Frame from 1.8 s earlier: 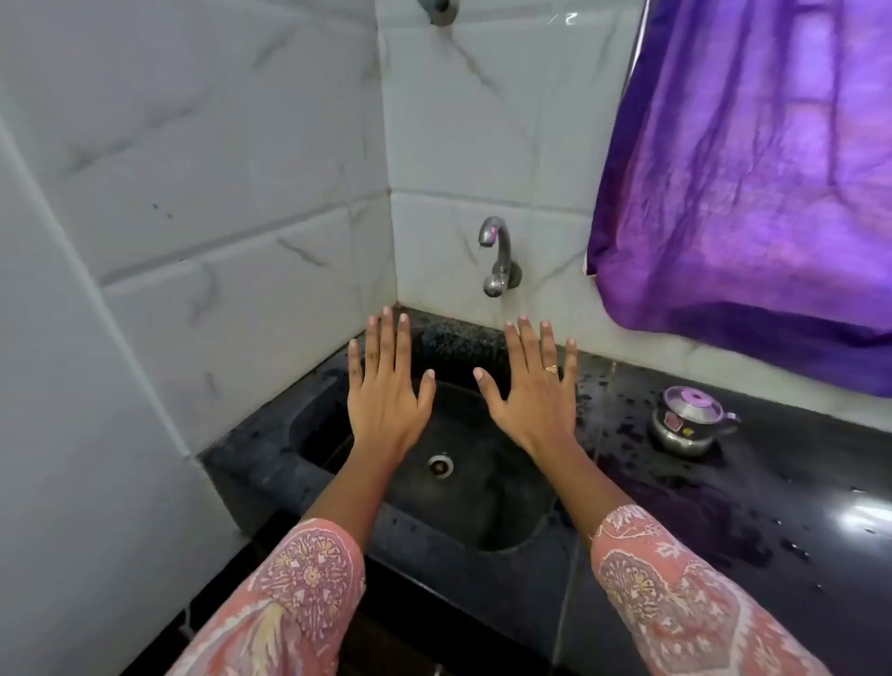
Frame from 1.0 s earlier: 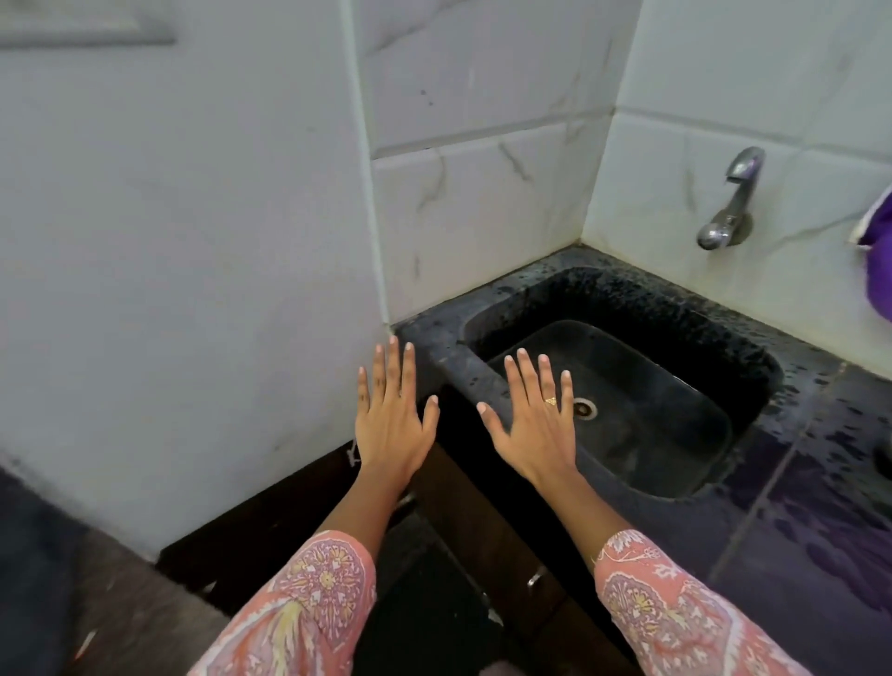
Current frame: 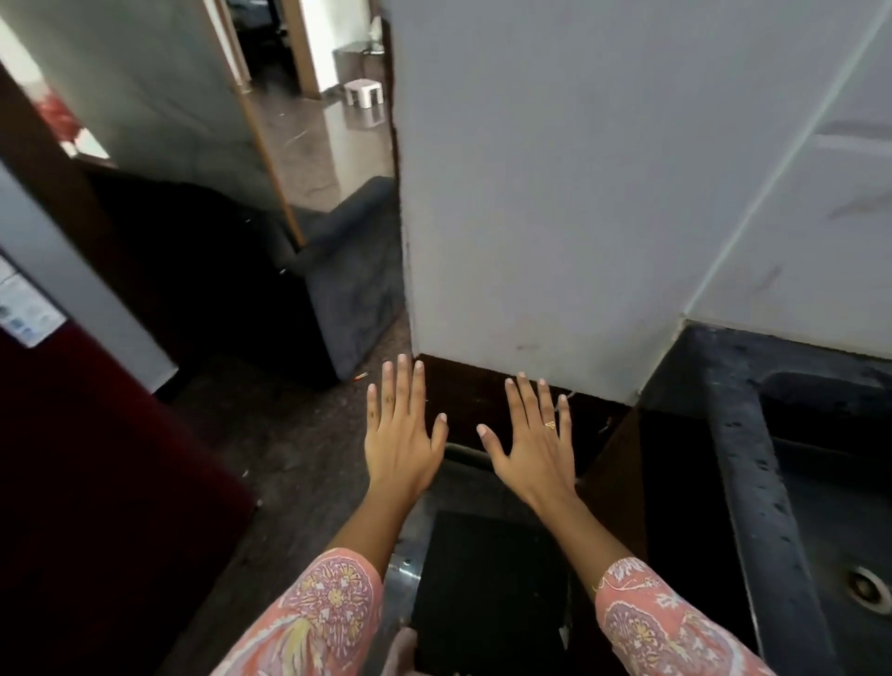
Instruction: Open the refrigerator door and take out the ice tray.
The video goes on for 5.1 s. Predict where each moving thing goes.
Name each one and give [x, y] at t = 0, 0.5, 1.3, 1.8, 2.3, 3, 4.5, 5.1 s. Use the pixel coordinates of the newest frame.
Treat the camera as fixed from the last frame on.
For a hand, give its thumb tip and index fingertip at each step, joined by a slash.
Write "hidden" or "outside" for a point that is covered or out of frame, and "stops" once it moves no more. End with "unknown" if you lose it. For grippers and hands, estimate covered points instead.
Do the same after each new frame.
maroon refrigerator door: [77, 488] [77, 488] [77, 488] [77, 488] outside outside outside [137, 404]
left hand: [440, 410]/[412, 359] [313, 454]/[263, 409] outside outside outside outside outside [183, 476]/[132, 446]
right hand: [482, 425]/[512, 376] [350, 452]/[371, 387] outside outside outside outside outside/[8, 465] [191, 473]/[229, 378]

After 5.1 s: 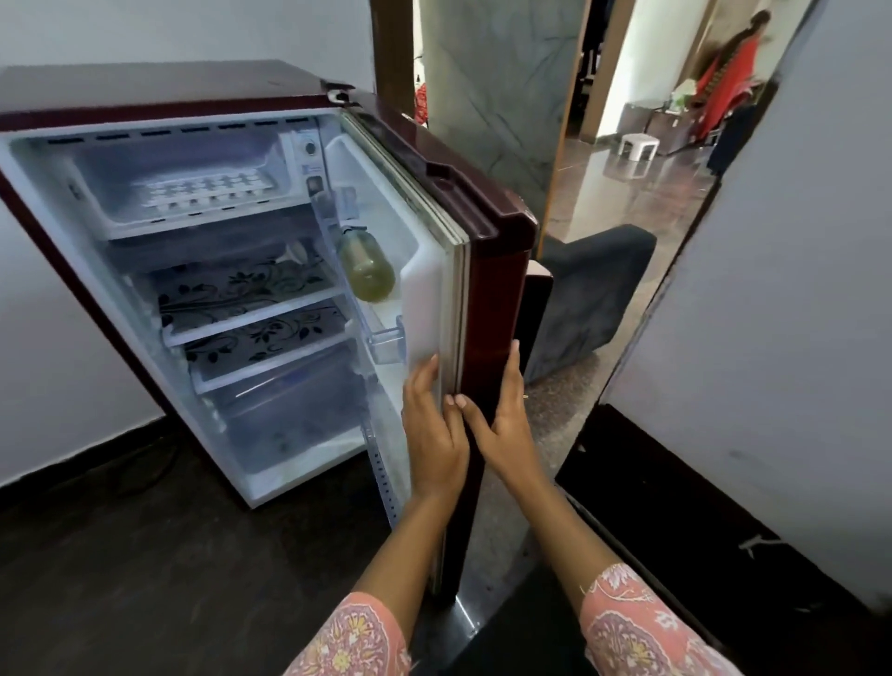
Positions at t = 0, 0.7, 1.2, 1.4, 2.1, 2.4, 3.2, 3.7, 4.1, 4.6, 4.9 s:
maroon refrigerator door: [418, 328] [431, 329] [440, 325] [442, 321] [487, 314] stops
left hand: [448, 392]/[432, 352] [489, 381]/[470, 312] [482, 385]/[476, 312] [467, 395]/[456, 323] [289, 389]/[254, 346] [230, 373]/[194, 333] [205, 295]/[171, 267] [183, 226]/[141, 199] [185, 196]/[118, 183] [174, 201]/[138, 189] [171, 206]/[134, 194]
right hand: [455, 392]/[513, 338] [545, 355]/[595, 312] [547, 364]/[594, 318] [541, 376]/[574, 330] [325, 391]/[334, 350] [264, 369]/[272, 329] [233, 287]/[239, 259] [226, 208]/[243, 183] [231, 192]/[256, 161] [236, 191]/[252, 171] [234, 198]/[251, 176]

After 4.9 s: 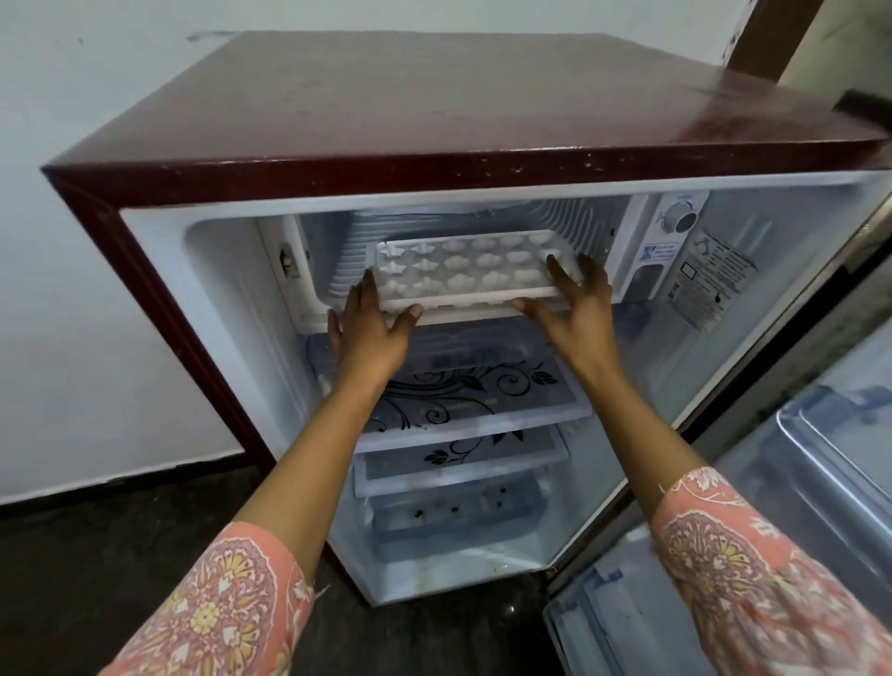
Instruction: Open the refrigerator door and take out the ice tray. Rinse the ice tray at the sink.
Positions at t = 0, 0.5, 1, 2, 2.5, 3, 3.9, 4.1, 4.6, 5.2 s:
white ice tray: [471, 268] [480, 392] [506, 666] outside hidden hidden hidden hidden hidden hidden
left hand: [415, 297]/[364, 262] [405, 434]/[352, 376] outside/[339, 639] unknown
right hand: [516, 298]/[550, 255] [539, 450]/[579, 398] outside/[687, 658] unknown

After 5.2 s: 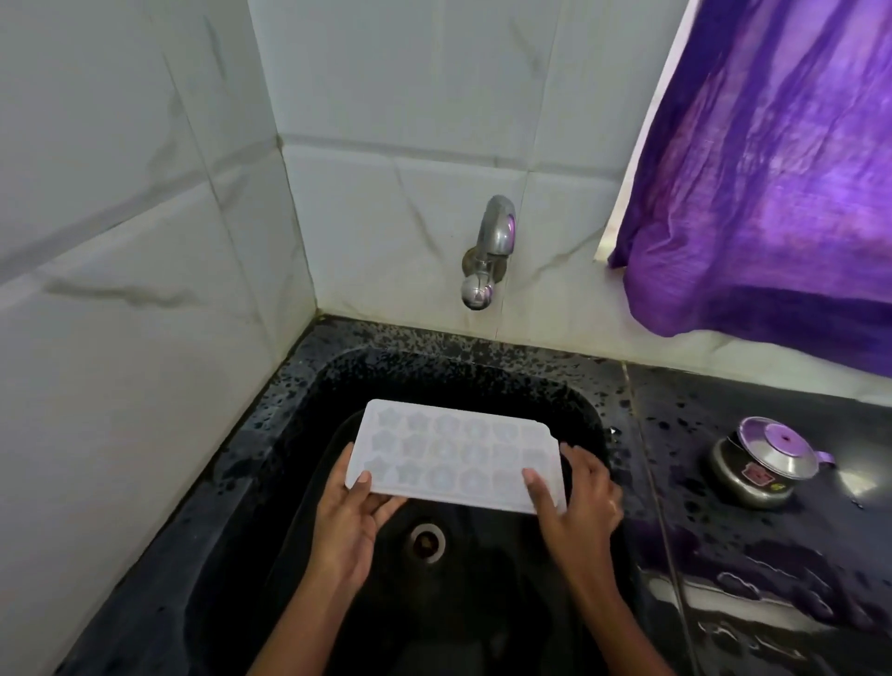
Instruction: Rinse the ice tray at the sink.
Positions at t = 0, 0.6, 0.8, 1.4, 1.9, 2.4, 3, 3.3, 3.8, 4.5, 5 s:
white ice tray: [457, 454] [455, 434] [456, 433] [461, 420] [470, 418] [507, 417] [490, 390] [495, 389] [489, 384] [489, 397] [498, 385]
left hand: [369, 470]/[363, 439] [372, 448]/[366, 423] [376, 446]/[371, 419] [381, 438]/[374, 412] [393, 435]/[385, 410] [436, 442]/[439, 409] [411, 411]/[420, 392] [414, 406]/[428, 388] [408, 398]/[420, 382] [408, 380]/[409, 382] [422, 396]/[437, 391]
right hand: [524, 474]/[555, 446] [493, 318]/[473, 277] [496, 318]/[472, 279] [529, 388]/[530, 368] [470, 323]/[469, 270] [439, 413]/[459, 377] [447, 387]/[462, 348] [412, 423]/[416, 383] [451, 383]/[476, 345] [495, 367]/[491, 364] [407, 398]/[419, 363]

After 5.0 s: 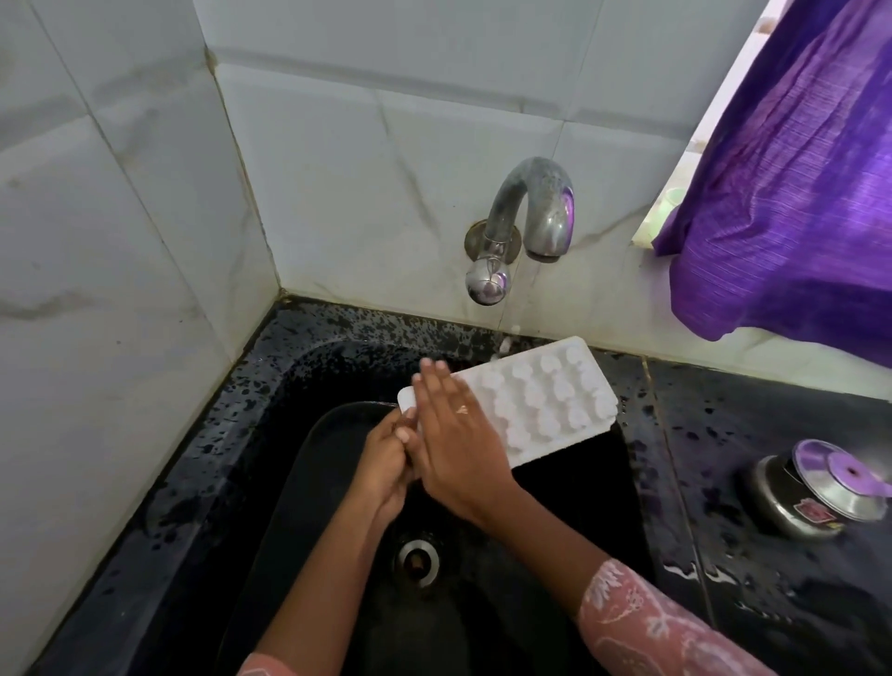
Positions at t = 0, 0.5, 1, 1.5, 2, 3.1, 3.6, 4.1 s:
white ice tray: [513, 404] [492, 388] [443, 411] [444, 436] [535, 461] [552, 471] [512, 459] [453, 442]
left hand: [416, 413]/[436, 407] [400, 395]/[419, 393] [308, 390]/[376, 402] [351, 442]/[366, 434] [435, 439]/[454, 431] [457, 439]/[476, 435] [419, 443]/[438, 434] [354, 433]/[374, 423]
right hand: [400, 427]/[413, 374] [510, 358]/[545, 317] [551, 353]/[518, 369] [534, 440]/[525, 388] [491, 319]/[481, 263] [503, 298]/[476, 273] [500, 294]/[477, 274] [493, 305]/[475, 283]

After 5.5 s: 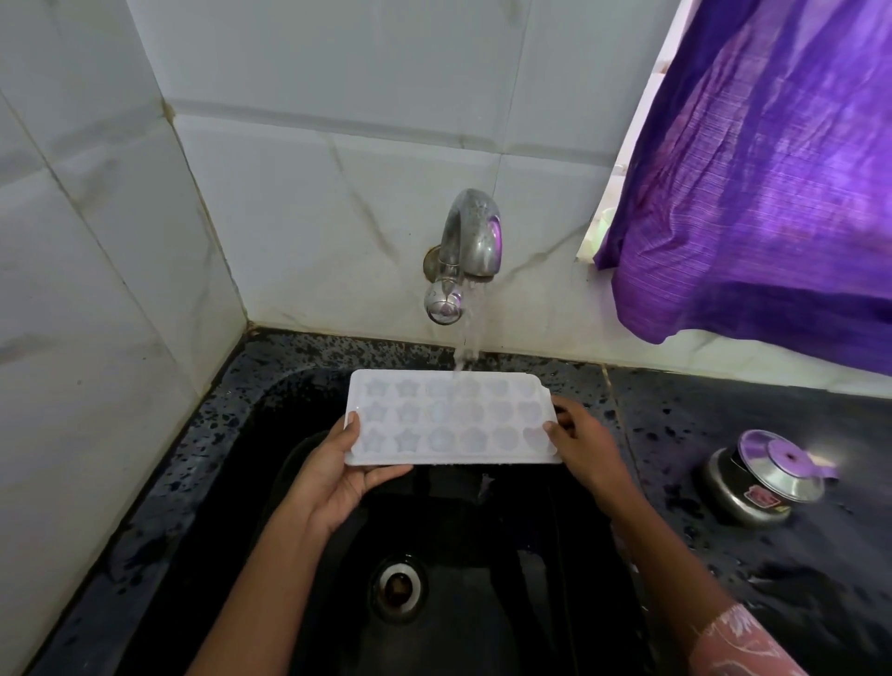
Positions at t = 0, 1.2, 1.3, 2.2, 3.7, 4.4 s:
white ice tray: [452, 417] [437, 435] [414, 423] [380, 429] [409, 459] [411, 455]
left hand: [361, 413]/[380, 405] [342, 435]/[363, 425] [315, 425]/[337, 417] [275, 431]/[300, 425] [297, 438]/[323, 435] [298, 434]/[327, 429]
right hand: [548, 421]/[545, 398] [534, 438]/[532, 411] [512, 423]/[510, 399] [434, 307]/[432, 289] [506, 442]/[514, 415] [482, 432]/[488, 416]

